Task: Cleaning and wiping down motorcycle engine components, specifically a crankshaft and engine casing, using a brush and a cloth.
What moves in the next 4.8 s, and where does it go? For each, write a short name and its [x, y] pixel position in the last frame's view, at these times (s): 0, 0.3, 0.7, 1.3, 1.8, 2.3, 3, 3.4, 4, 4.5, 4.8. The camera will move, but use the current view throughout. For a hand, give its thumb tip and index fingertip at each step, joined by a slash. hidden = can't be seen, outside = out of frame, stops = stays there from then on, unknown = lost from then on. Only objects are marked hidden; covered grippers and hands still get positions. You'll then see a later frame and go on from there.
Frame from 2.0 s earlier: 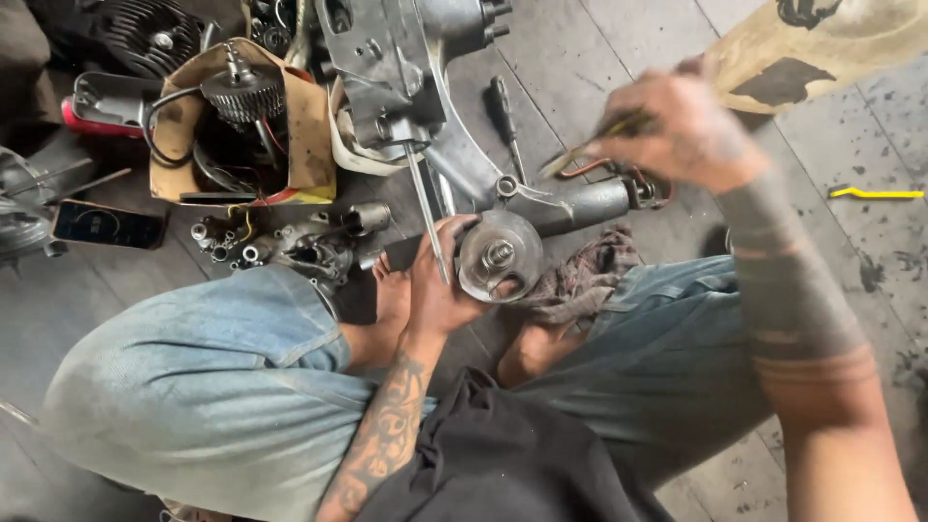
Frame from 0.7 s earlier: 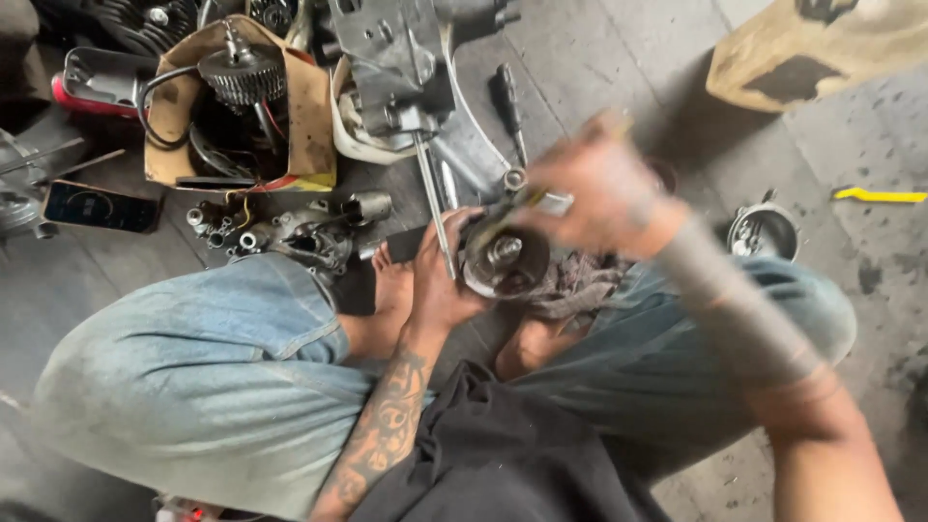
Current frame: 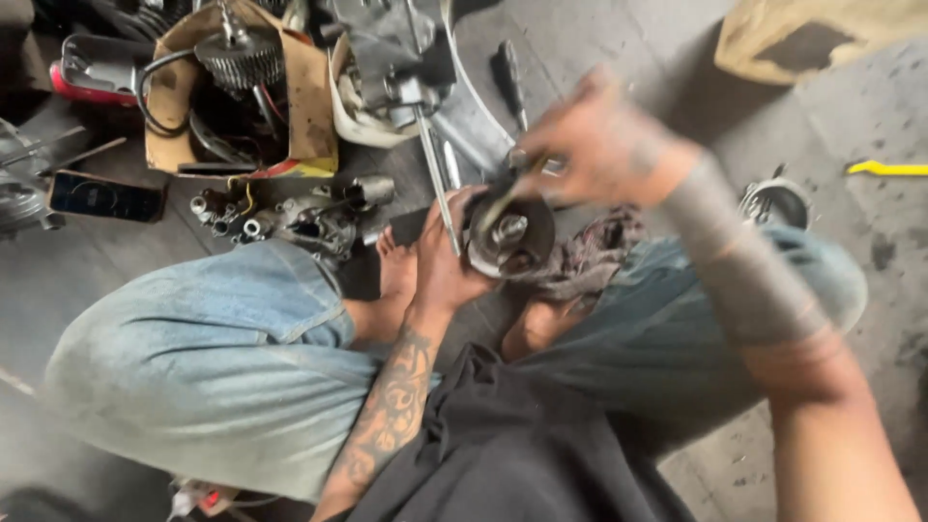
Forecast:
round metal crankshaft: [510, 233] [507, 225] [503, 218] [505, 219] [507, 218] [507, 219] [505, 220] [507, 221] [512, 215] stops
yellow-handled wire brush: [522, 177] [582, 184] [588, 202] [556, 234] [556, 230] [603, 184] [562, 227] [588, 203] [570, 222] [669, 133] [581, 249]
left hand: [512, 263]/[489, 189] [520, 260]/[487, 185] [520, 251]/[480, 181] [509, 254]/[486, 183] [510, 245]/[485, 178] [530, 250]/[482, 179] [508, 250]/[482, 177] [525, 251]/[485, 186] [516, 249]/[492, 182] [534, 245]/[491, 176] [529, 250]/[493, 181]
right hand: [518, 192]/[535, 165] [576, 202]/[572, 171] [571, 228]/[578, 200] [547, 236]/[553, 228] [542, 235]/[559, 226] [591, 193]/[618, 179] [572, 224]/[585, 204] [578, 217]/[596, 202] [555, 241]/[578, 224] [676, 134]/[695, 133] [612, 297]/[598, 237]

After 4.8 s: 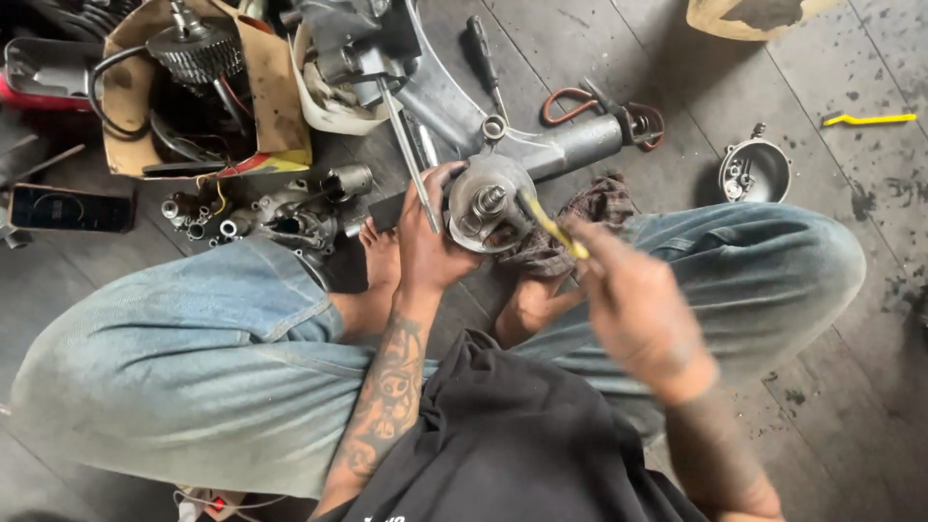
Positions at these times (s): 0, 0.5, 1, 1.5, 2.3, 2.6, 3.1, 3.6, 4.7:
yellow-handled wire brush: [557, 229] [530, 200] [526, 200] [480, 208] [547, 175] [533, 144] [514, 138] [483, 168] [588, 140]
left hand: [506, 235]/[464, 166] [512, 235]/[467, 170] [511, 235]/[466, 163] [501, 236]/[471, 157] [512, 234]/[464, 162] [508, 237]/[466, 163] [494, 234]/[432, 162] [486, 238]/[426, 170] [504, 241]/[436, 165]
right hand: [591, 276]/[574, 216] [538, 276]/[534, 185] [549, 245]/[530, 189] [517, 254]/[489, 207] [579, 182]/[558, 159] [578, 139]/[545, 138] [531, 121]/[512, 133] [513, 152]/[497, 159] [611, 146]/[620, 132]

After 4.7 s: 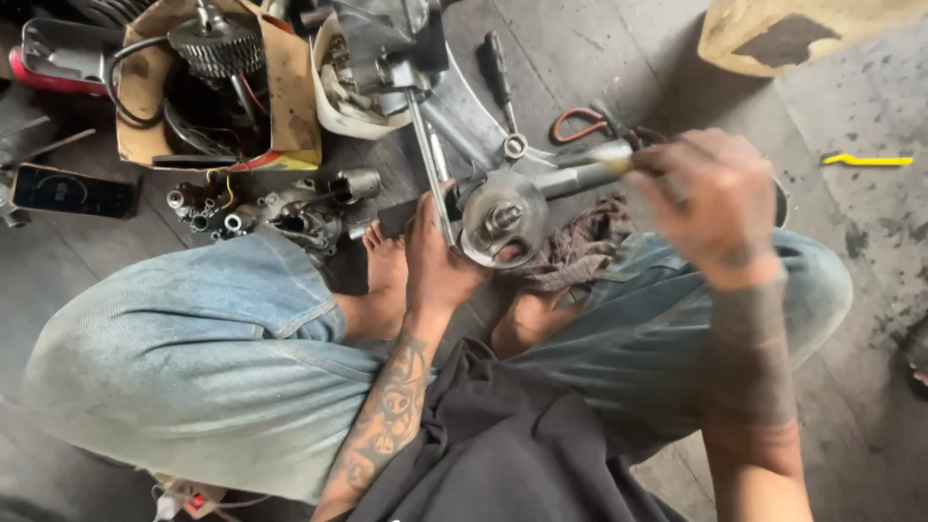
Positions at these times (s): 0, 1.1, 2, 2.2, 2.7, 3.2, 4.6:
yellow-handled wire brush: [609, 168] [548, 241] [545, 241] [616, 193] [548, 234] [544, 226] [596, 228]
right hand: [631, 175]/[641, 163] [568, 247]/[568, 240] [553, 243]/[556, 234] [631, 196]/[633, 187] [569, 271]/[546, 226] [576, 279]/[563, 228] [603, 238]/[595, 219]

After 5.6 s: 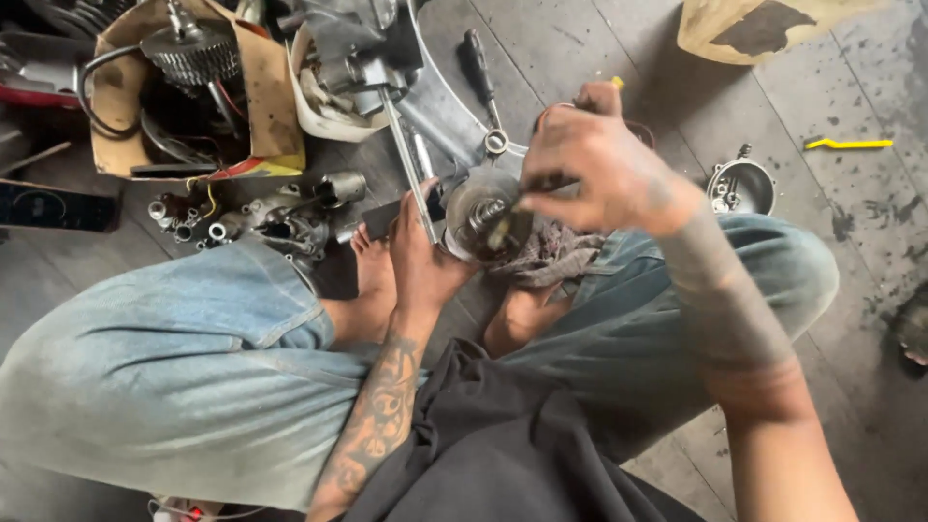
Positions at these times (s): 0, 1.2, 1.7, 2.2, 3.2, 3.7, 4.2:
yellow-handled wire brush: [531, 196] [541, 186] [543, 181] [636, 86] [513, 239] [509, 240] [512, 232]
left hand: [492, 248]/[436, 179] [488, 250]/[437, 180] [487, 246]/[436, 175] [504, 243]/[435, 178] stops
right hand: [529, 206]/[536, 195] [536, 192]/[545, 181] [537, 190]/[548, 179] [653, 93]/[661, 93] [522, 289]/[514, 224] [513, 309]/[508, 241] [519, 284]/[528, 241]

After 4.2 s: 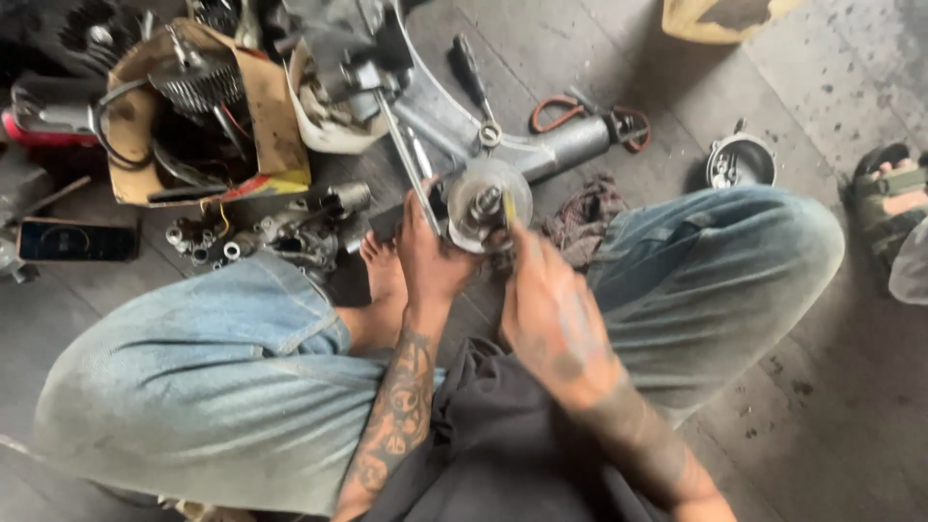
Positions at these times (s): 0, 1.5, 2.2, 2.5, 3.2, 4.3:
right hand: [522, 266]/[527, 221] [522, 251]/[507, 202] [528, 271]/[511, 224] [534, 265]/[515, 219] [530, 258]/[519, 212] [537, 274]/[525, 212]

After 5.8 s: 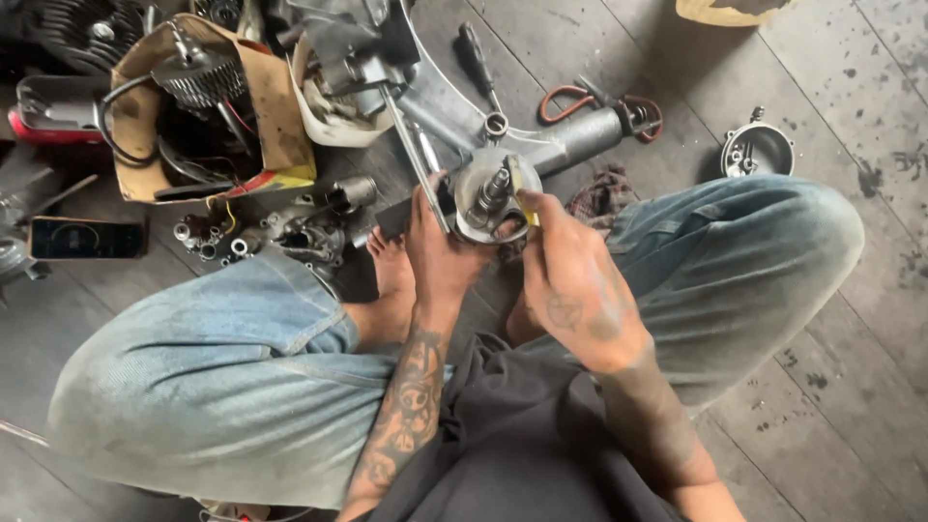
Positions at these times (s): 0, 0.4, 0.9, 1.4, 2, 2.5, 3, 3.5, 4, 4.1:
yellow-handled wire brush: [525, 197] [526, 216] [522, 210] [527, 177] [576, 180] [555, 130] [542, 156] [557, 105] [509, 111] [508, 128]
left hand: [522, 230]/[448, 173] [521, 232]/[446, 175] [523, 230]/[447, 173] [523, 227]/[453, 172] [512, 228]/[449, 170] [509, 238]/[451, 174] [497, 238]/[453, 174] [501, 238]/[448, 174] [511, 242]/[454, 178] [513, 242]/[451, 176]
right hand: [535, 229]/[536, 179] [540, 270]/[528, 209] [532, 253]/[523, 199] [538, 215]/[528, 170] [580, 201]/[575, 179] [571, 129]/[565, 118] [543, 177]/[544, 155] [541, 137]/[541, 120] [502, 147]/[498, 130] [498, 173]/[500, 159]

